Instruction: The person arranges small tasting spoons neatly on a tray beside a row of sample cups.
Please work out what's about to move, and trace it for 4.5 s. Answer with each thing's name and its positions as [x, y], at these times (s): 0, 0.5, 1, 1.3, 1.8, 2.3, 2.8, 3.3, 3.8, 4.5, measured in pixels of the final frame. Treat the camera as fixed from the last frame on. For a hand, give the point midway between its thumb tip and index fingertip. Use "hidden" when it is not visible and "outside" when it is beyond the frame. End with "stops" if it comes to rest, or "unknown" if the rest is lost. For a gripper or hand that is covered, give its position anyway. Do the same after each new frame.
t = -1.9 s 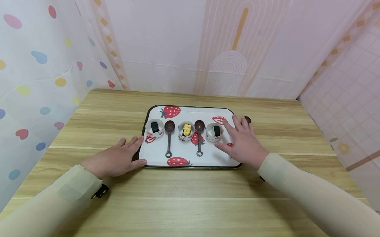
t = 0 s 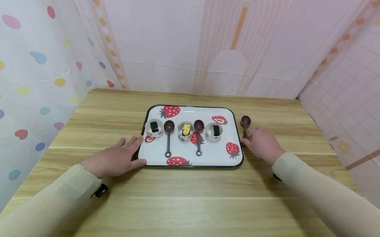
brown plastic spoon: [245, 125] [245, 124] [245, 124] [245, 124] [243, 124] [243, 119] [238, 116] [230, 122] [226, 126] [225, 128]
right hand: [234, 138] [236, 143] [236, 143] [235, 143] [234, 142] [234, 140] [230, 139] [225, 144] [221, 148] [219, 150]

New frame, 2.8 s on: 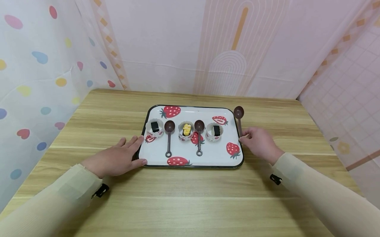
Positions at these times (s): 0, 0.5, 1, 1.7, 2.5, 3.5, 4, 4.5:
brown plastic spoon: [239, 117] [231, 122] [227, 126] [225, 128] stops
right hand: [231, 139] [225, 144] [222, 148] [220, 150] stops

